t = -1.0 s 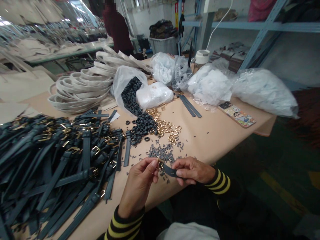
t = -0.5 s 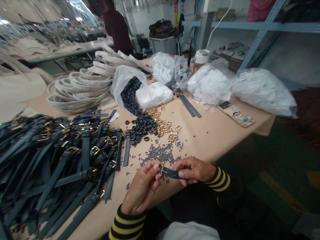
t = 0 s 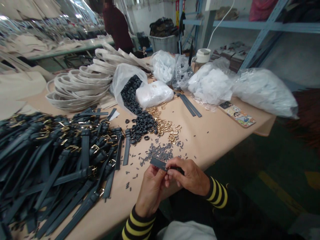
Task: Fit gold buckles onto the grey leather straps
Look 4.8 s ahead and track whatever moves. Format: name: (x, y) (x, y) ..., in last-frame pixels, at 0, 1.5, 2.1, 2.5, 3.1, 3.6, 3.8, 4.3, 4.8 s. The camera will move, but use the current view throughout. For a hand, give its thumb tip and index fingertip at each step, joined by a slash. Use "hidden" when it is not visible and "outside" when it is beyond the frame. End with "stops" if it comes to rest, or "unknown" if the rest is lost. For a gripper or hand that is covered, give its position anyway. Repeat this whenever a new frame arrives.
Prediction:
grey leather strap: (164, 166) (161, 173) (170, 189) (163, 178) (155, 169) (158, 163) (152, 163) (162, 163) (168, 161)
gold buckle: (166, 171) (168, 172) (165, 176) (156, 172) (145, 168) (139, 167) (137, 167) (147, 173) (152, 178)
dark keeper loop: hidden hidden hidden hidden hidden hidden (149, 149) (158, 167) (157, 175)
left hand: (168, 166)/(167, 167) (166, 174)/(167, 171) (169, 180)/(167, 177) (157, 169)/(155, 176) (151, 166)/(153, 172) (146, 163)/(146, 172) (144, 164)/(145, 171) (154, 169)/(155, 176) (158, 177)/(160, 180)
right hand: (170, 172)/(167, 169) (169, 174)/(174, 175) (168, 181)/(171, 182) (164, 181)/(165, 183) (158, 170)/(160, 174) (145, 141)/(145, 141) (147, 153)/(148, 153) (158, 168)/(160, 165) (158, 178)/(152, 177)

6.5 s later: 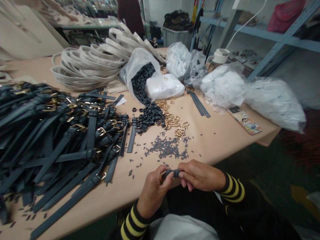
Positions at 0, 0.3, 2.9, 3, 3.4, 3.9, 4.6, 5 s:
grey leather strap: (202, 105) (202, 105) hidden (199, 109) (204, 109) (176, 172) (169, 168) (185, 177)
left hand: (171, 174)/(171, 178) (172, 177)/(170, 184) outside outside (7, 84)/outside (152, 144)/(155, 147) (142, 150)/(142, 153) (193, 201)/(192, 212)

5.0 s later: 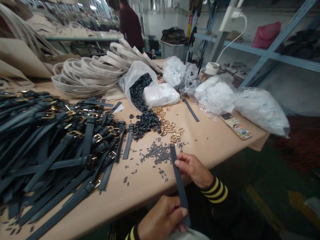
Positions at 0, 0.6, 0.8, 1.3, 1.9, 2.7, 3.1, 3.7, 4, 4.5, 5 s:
grey leather strap: (180, 183) (178, 187) (177, 186) (167, 171) (167, 164) (174, 154) (167, 156) (168, 167) (169, 165) (175, 157) (182, 144)
dark keeper loop: hidden hidden hidden hidden hidden hidden (147, 148) (164, 166) (166, 164) (173, 156) hidden
left hand: (187, 207)/(186, 219) (160, 166)/(159, 169) (161, 165)/(158, 169) (166, 172)/(171, 168) (166, 160)/(166, 166) (136, 137)/(138, 135) (148, 147)/(145, 149) (165, 166)/(158, 165) (166, 164)/(164, 167) (166, 148)/(168, 157) (166, 132)/(166, 135)
right hand: (176, 161)/(178, 163) (168, 179)/(170, 179) (167, 177)/(168, 177) (166, 173)/(168, 172) (169, 162)/(170, 163) (174, 155)/(174, 154) (168, 158)/(170, 167) (172, 169)/(176, 178) (171, 166)/(167, 166) (178, 158)/(178, 161) (184, 147)/(183, 147)

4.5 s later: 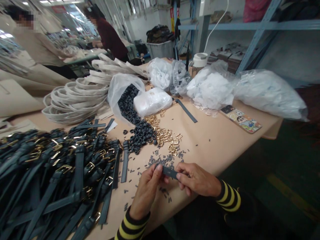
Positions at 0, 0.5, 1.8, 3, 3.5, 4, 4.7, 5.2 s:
grey leather strap: (174, 174) (181, 155) (174, 180) (167, 198) (164, 189) (162, 193) (153, 199) (151, 206)
gold buckle: hidden hidden (162, 189) (171, 198) (168, 195) (168, 195) (162, 200) (158, 207)
left hand: (161, 167)/(166, 176) (162, 144)/(163, 146) (159, 188)/(161, 180) (166, 195)/(166, 193) (167, 192)/(165, 190) (165, 193)/(167, 198) (158, 197)/(160, 197) (154, 210)/(157, 212)
right hand: (177, 176)/(178, 179) (183, 159)/(182, 158) (167, 188)/(170, 190) (174, 200)/(172, 202) (172, 194)/(169, 196) (173, 193)/(172, 196) (162, 201)/(166, 195) (159, 203)/(163, 205)

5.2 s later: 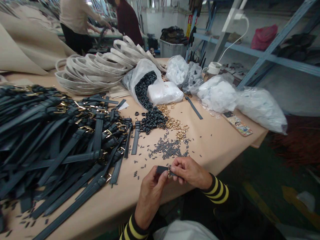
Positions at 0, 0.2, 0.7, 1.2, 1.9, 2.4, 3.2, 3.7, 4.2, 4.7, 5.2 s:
grey leather strap: (163, 171) (161, 172) (159, 181) (171, 180) (183, 177) (176, 173) (170, 153) (170, 156) (181, 156) (183, 156) (185, 167)
gold buckle: (170, 172) (168, 172) (168, 182) (169, 177) (171, 169) (165, 168) (151, 159) (154, 160) (160, 163) (166, 166) (164, 167)
dark keeper loop: hidden hidden hidden hidden hidden hidden hidden (168, 156) (173, 164) (175, 163) (181, 167)
left hand: (168, 172)/(168, 176) (164, 173)/(166, 178) (167, 183)/(166, 184) (163, 178)/(174, 181) (175, 169)/(171, 174) (170, 166)/(166, 170) (160, 156)/(159, 164) (163, 157)/(162, 164) (168, 162)/(172, 172) (174, 164)/(174, 169) (173, 163)/(172, 171)
right hand: (170, 169)/(173, 172) (168, 171)/(171, 175) (168, 182)/(171, 185) (176, 181)/(180, 182) (181, 169)/(178, 176) (175, 171)/(177, 174) (161, 127)/(161, 126) (170, 160)/(172, 157) (172, 169)/(169, 165) (173, 168)/(171, 164) (185, 171)/(189, 175)

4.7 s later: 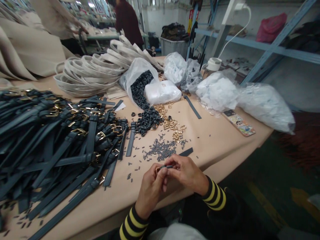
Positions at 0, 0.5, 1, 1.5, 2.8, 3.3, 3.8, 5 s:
grey leather strap: (177, 159) (178, 171) (177, 176) (172, 178) (115, 162) hidden hidden hidden
grey leather strap: (193, 107) (193, 107) (193, 107) (193, 107) (193, 107) (191, 104) (182, 121) (170, 154)
gold buckle: (158, 169) (157, 171) (163, 175) hidden (102, 133) hidden hidden hidden
dark keeper loop: (169, 167) (174, 171) (174, 176) hidden hidden hidden hidden hidden
left hand: (167, 167)/(167, 173) (166, 166)/(165, 175) (171, 173)/(167, 181) (170, 174)/(171, 177) (100, 132)/(109, 135) unknown
right hand: (166, 172)/(164, 167) (178, 175)/(183, 179) (177, 177)/(186, 186) (172, 178)/(182, 189) (141, 168)/(139, 177) (193, 114)/(192, 115) (185, 126)/(187, 131) (183, 151)/(183, 155)

